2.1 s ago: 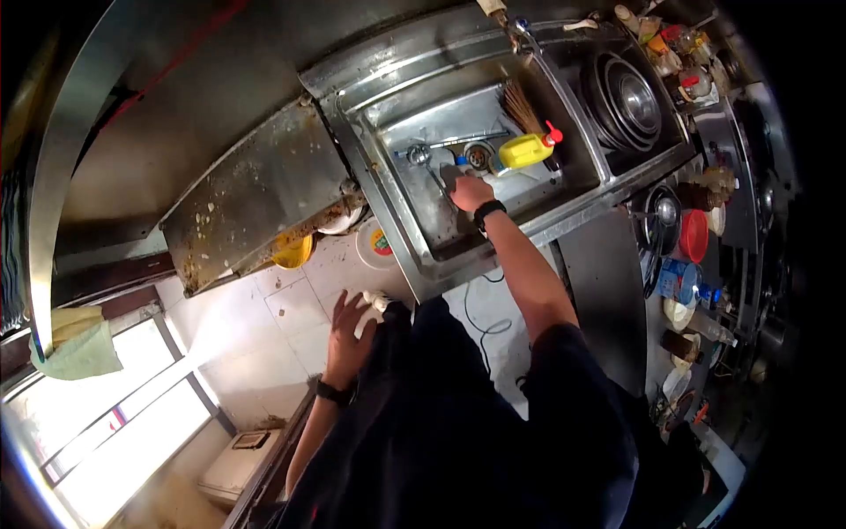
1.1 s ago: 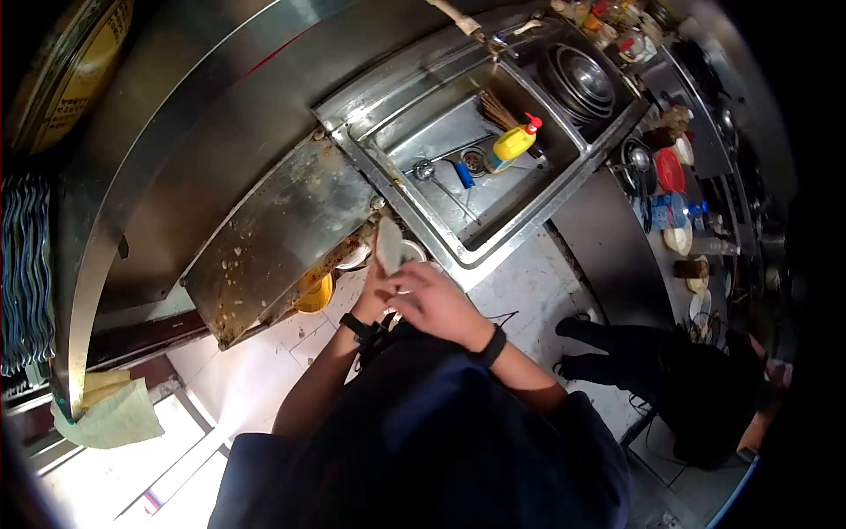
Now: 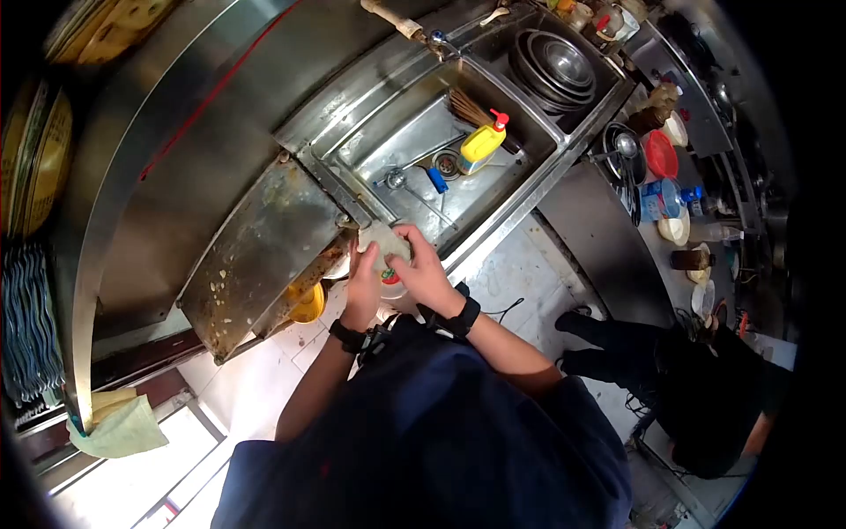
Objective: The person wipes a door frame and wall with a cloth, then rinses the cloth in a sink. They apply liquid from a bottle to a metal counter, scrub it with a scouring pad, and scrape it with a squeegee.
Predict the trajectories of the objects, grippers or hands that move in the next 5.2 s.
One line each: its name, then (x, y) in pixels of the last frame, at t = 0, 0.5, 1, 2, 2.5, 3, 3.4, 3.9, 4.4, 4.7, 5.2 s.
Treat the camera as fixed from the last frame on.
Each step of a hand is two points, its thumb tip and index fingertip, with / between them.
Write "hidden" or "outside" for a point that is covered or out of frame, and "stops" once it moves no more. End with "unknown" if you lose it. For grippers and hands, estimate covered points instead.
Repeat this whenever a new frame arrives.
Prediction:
small grey cloth: (383, 243) (423, 201) (429, 199) (483, 195) (518, 218) (516, 207) stops
left hand: (374, 261)/(375, 239) (421, 197)/(425, 197) (437, 196)/(426, 212) (483, 205)/(474, 199) (466, 253)/(465, 251) (419, 277)/(419, 272) (412, 301)/(410, 288) (373, 294)/(371, 276) (425, 297)/(427, 281) (437, 305)/(439, 290) (457, 315)/(454, 301)
right hand: (389, 256)/(393, 233) (436, 210)/(440, 188) (448, 203)/(446, 187) (505, 194)/(497, 184) (540, 235)/(546, 233) (529, 256)/(533, 249) (507, 273)/(511, 261) (503, 280)/(506, 267) (574, 296)/(583, 283) (679, 413)/(686, 408) unknown

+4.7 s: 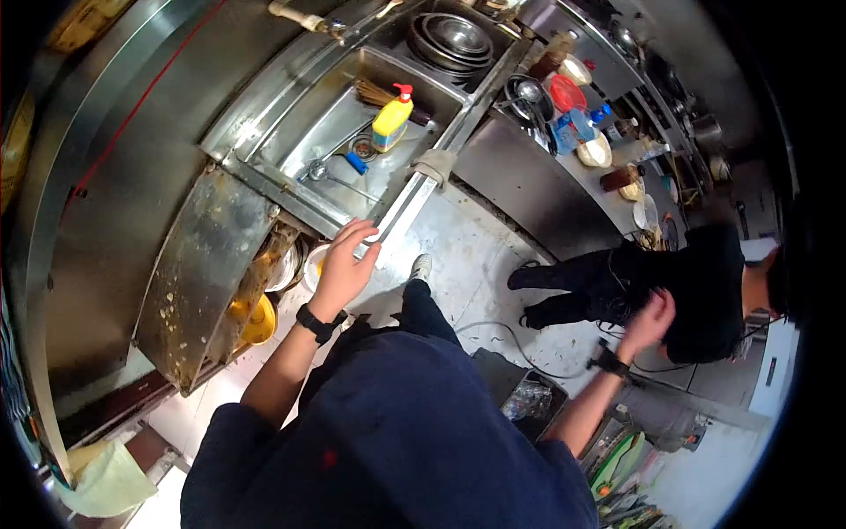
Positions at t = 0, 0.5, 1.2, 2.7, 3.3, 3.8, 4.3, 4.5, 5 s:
steel wool scouring pad: hidden hidden hidden (224, 204) (220, 240) (220, 253) (208, 224) (201, 194) (201, 197)
left hand: (377, 248)/(375, 234) (399, 251)/(392, 240) (389, 257)/(386, 247) (230, 221)/(224, 202) (221, 263)/(215, 243) (220, 265)/(211, 247) (209, 233)/(203, 219) (203, 209)/(200, 193) (216, 209)/(204, 194)
right hand: (659, 295)/(664, 289) (748, 319)/(755, 329) (743, 355)/(744, 354) (229, 219)/(226, 207) (222, 253)/(219, 243) (250, 286)/(247, 270) (274, 288)/(272, 274) (275, 293)/(273, 278) (285, 294)/(282, 278)

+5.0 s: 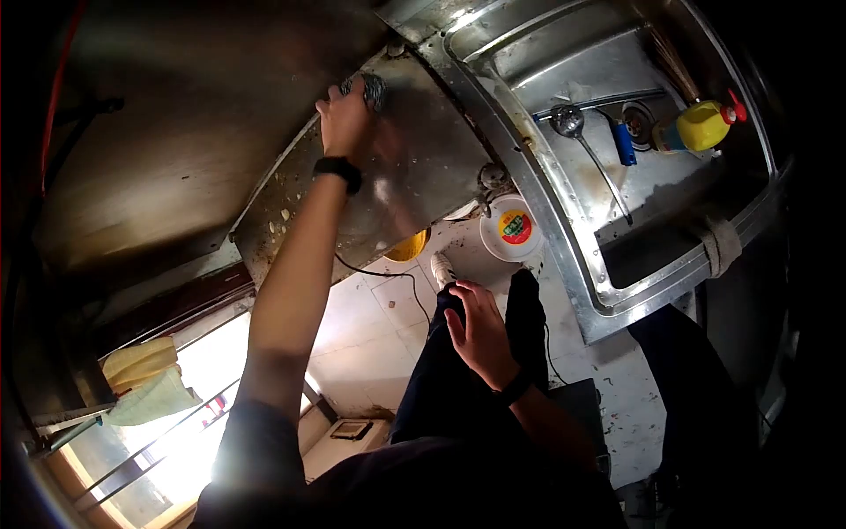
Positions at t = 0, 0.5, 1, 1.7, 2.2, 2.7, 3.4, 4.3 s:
steel wool scouring pad: (366, 93) (384, 83) (433, 108) (384, 170) (336, 238) (309, 272) (260, 285) (259, 306)
left hand: (387, 120)/(373, 89) (386, 92)/(379, 67) (425, 136)/(425, 107) (401, 200)/(391, 165) (341, 256)/(323, 227) (336, 372)/(323, 360) (344, 386)/(339, 379) (338, 377)/(334, 370)
right hand: (450, 313)/(457, 291) (460, 320)/(467, 296) (458, 329)/(464, 305) (442, 352)/(446, 331) (352, 313)/(345, 293) (321, 281)/(299, 266) (268, 288)/(254, 282) (265, 305)/(252, 303)

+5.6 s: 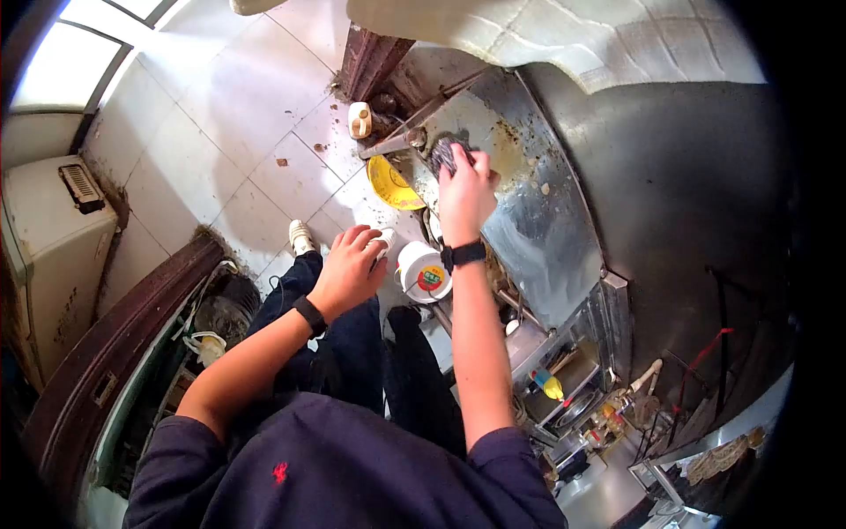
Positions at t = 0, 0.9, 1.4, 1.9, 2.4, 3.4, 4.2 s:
steel wool scouring pad: (448, 153) (464, 194) (516, 239) (515, 223) (502, 160) (560, 240) (577, 201)
left hand: (381, 263)/(385, 247) (385, 269)/(389, 254) (380, 272)/(383, 258) (384, 281)/(386, 266) (371, 291)/(370, 277) (296, 256)/(295, 247) (329, 270)/(330, 260)
right hand: (444, 173)/(454, 150) (456, 208)/(469, 188) (512, 241)/(525, 230) (510, 230)/(522, 217) (503, 163)/(516, 147) (557, 237)/(571, 230) (576, 192)/(581, 188)

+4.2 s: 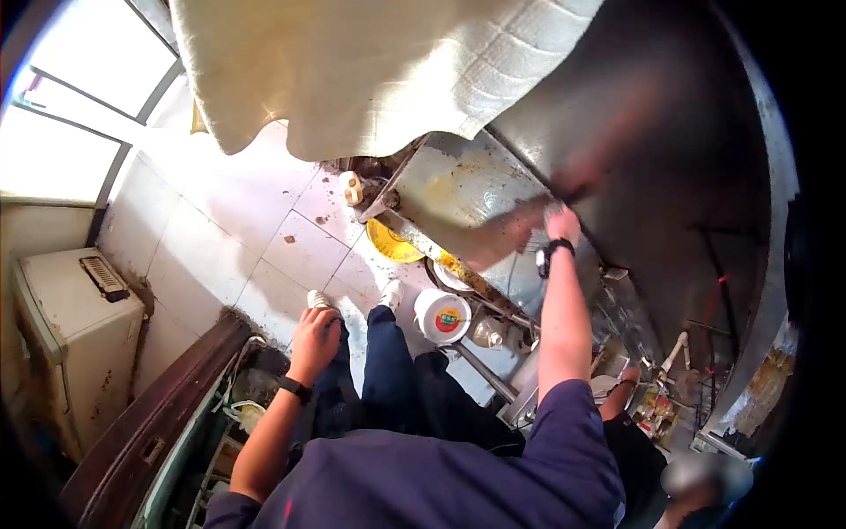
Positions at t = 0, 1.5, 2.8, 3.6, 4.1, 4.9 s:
steel wool scouring pad: (553, 212) (481, 153) (472, 137) (529, 248) (477, 244) (566, 312)
left hand: (339, 324)/(338, 315) (358, 321)/(358, 313) (370, 321)/(366, 304) (396, 338)/(402, 322) (423, 367)/(435, 357) (538, 420)/(546, 416)
right hand: (548, 203)/(554, 198) (490, 157)/(489, 150) (476, 137)/(473, 134) (531, 257)/(532, 244) (495, 270)/(496, 254) (594, 340)/(599, 334)

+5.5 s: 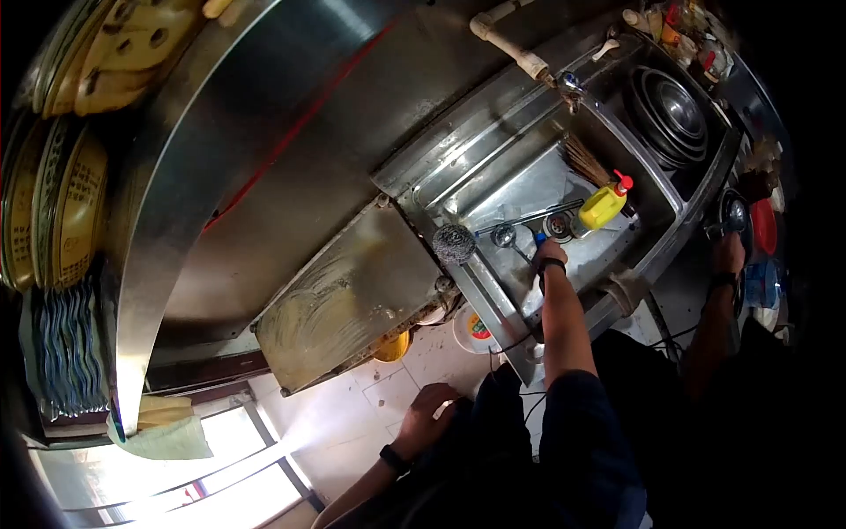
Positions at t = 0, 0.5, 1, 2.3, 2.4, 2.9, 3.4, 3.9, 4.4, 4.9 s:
blue-handled squeegee: (534, 227) (522, 192) (352, 333) (276, 413) (277, 417) (227, 489) (200, 470) (202, 482) (197, 484) (200, 475)
left hand: (453, 408)/(455, 395) (444, 444)/(447, 433) (368, 440)/(365, 430) (288, 434)/(289, 428) (288, 438)/(287, 433) (234, 497)/(229, 496) (208, 485)/(202, 484) (218, 502)/(205, 498) (212, 501)/(203, 500) (217, 491)/(210, 491)
right hand: (541, 246)/(550, 239) (527, 220)/(531, 228) (364, 373)/(363, 375) (326, 429)/(330, 431) (333, 414)/(334, 411) (190, 423)/(184, 411) (179, 452)/(185, 457) (169, 455)/(173, 455) (172, 452)/(178, 453) (158, 458)/(160, 454)

